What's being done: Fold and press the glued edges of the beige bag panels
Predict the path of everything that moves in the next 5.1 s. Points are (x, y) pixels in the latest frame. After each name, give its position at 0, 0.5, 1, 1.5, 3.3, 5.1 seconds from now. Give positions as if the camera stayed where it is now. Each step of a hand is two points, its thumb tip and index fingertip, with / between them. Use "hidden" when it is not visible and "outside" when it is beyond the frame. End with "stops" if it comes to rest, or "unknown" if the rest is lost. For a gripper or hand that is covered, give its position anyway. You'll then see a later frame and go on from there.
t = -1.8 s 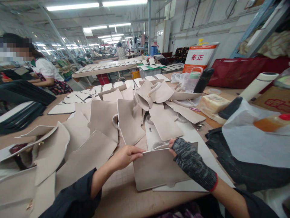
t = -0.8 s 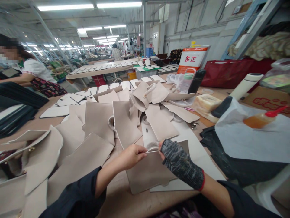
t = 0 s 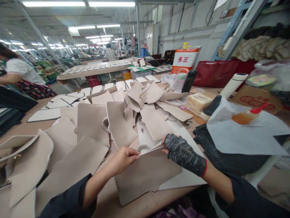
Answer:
beige leather bag panel: (155, 122) (155, 122) (155, 122) (155, 122) (156, 126) (153, 175)
left hand: (138, 158)/(140, 161) (148, 156)/(149, 158) (151, 156)/(154, 158) (155, 155)/(157, 157) (154, 132)/(154, 132) (144, 166)/(144, 180)
right hand: (166, 148)/(164, 143) (164, 149)/(161, 150) (166, 151)/(161, 150) (162, 152)/(157, 148) unknown

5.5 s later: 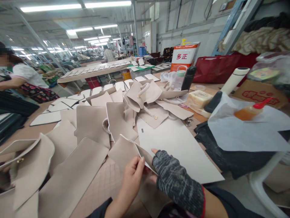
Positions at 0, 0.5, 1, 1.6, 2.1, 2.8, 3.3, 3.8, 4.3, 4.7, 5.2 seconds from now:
beige leather bag panel: (143, 173) (146, 170) (145, 174) (144, 176) (143, 175) (148, 172) (149, 174) (148, 174) (148, 174) (149, 173) (151, 172)
left hand: (145, 158)/(146, 171) (128, 150)/(131, 147) (137, 154)/(126, 160) (137, 154)/(128, 163) (132, 155)/(125, 160) (134, 164)/(138, 152) (132, 161)/(138, 164) (140, 161)/(142, 165) (142, 161)/(143, 163) (140, 162)/(137, 169) (146, 157)/(148, 161)

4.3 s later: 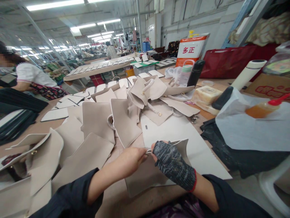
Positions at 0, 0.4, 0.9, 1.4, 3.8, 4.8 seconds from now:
beige leather bag panel: (124, 122) (124, 122) (124, 122) (124, 122) (124, 123) (149, 170)
left hand: (145, 156)/(147, 159) (143, 157)/(141, 165) (150, 153)/(151, 157) (153, 150)/(157, 153) (120, 127)/(117, 125) (148, 156)/(149, 154)
right hand: (153, 151)/(153, 150) (168, 147)/(167, 143) (173, 143)/(172, 145) (173, 145)/(172, 145) (219, 151)/(211, 150) (156, 151)/(159, 155)

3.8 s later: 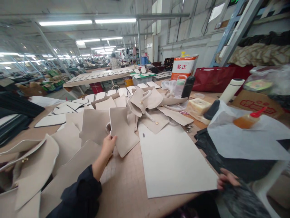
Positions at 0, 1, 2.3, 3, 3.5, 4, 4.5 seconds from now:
beige leather bag panel: (123, 130) (147, 176) (152, 181) (143, 172) (152, 173) (154, 170) (151, 173)
left hand: (119, 135)/(116, 132) (145, 163)/(147, 162) (154, 163)/(151, 169) (147, 159)/(144, 167) (133, 157)/(136, 148) (134, 164)/(137, 161) (143, 166)/(143, 164)
right hand: (212, 159)/(206, 159) (154, 158)/(156, 163) (150, 166)/(152, 170) (151, 178)/(151, 161) (166, 164)/(157, 153) (165, 155)/(161, 155) (162, 158)/(160, 159)

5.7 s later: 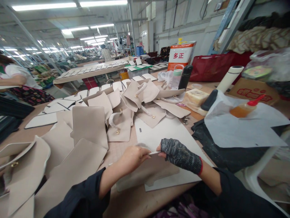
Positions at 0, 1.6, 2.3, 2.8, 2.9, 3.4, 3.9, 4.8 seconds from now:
beige leather bag panel: (146, 170) (147, 167) (141, 143) (145, 149) (147, 152) (156, 159) (162, 163) (158, 157)
left hand: (150, 158)/(152, 157) (132, 148)/(131, 135) (132, 145)/(132, 141) (134, 150)/(135, 143) (137, 152)/(137, 144) (143, 160)/(142, 147) (148, 166)/(146, 150) (145, 152)/(145, 144)
right hand: (160, 152)/(158, 151) (165, 150)/(158, 144) (157, 154)/(160, 150) (161, 143)/(166, 131) (160, 143)/(164, 130) (165, 139)/(168, 127) (174, 133)/(175, 122) (174, 144)/(174, 132)

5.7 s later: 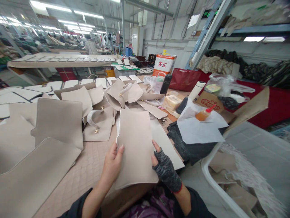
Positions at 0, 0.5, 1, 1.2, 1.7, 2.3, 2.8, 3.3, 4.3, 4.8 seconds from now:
beige leather bag panel: (136, 148) (182, 153) (221, 157) (221, 157) hidden hidden hidden hidden hidden hidden
beige leather bag panel: (132, 110) (132, 110) (132, 113) (131, 112) (124, 117) (123, 165) (123, 165) (109, 170) (103, 172) (105, 170)
left hand: (124, 146)/(123, 138) (143, 143)/(142, 136) (138, 125)/(136, 121) (137, 123)/(135, 122) (91, 123)/(97, 123) (127, 159)/(133, 153) (126, 159)/(131, 156) (123, 161)/(120, 165) (107, 159)/(113, 143) (104, 160)/(110, 154)

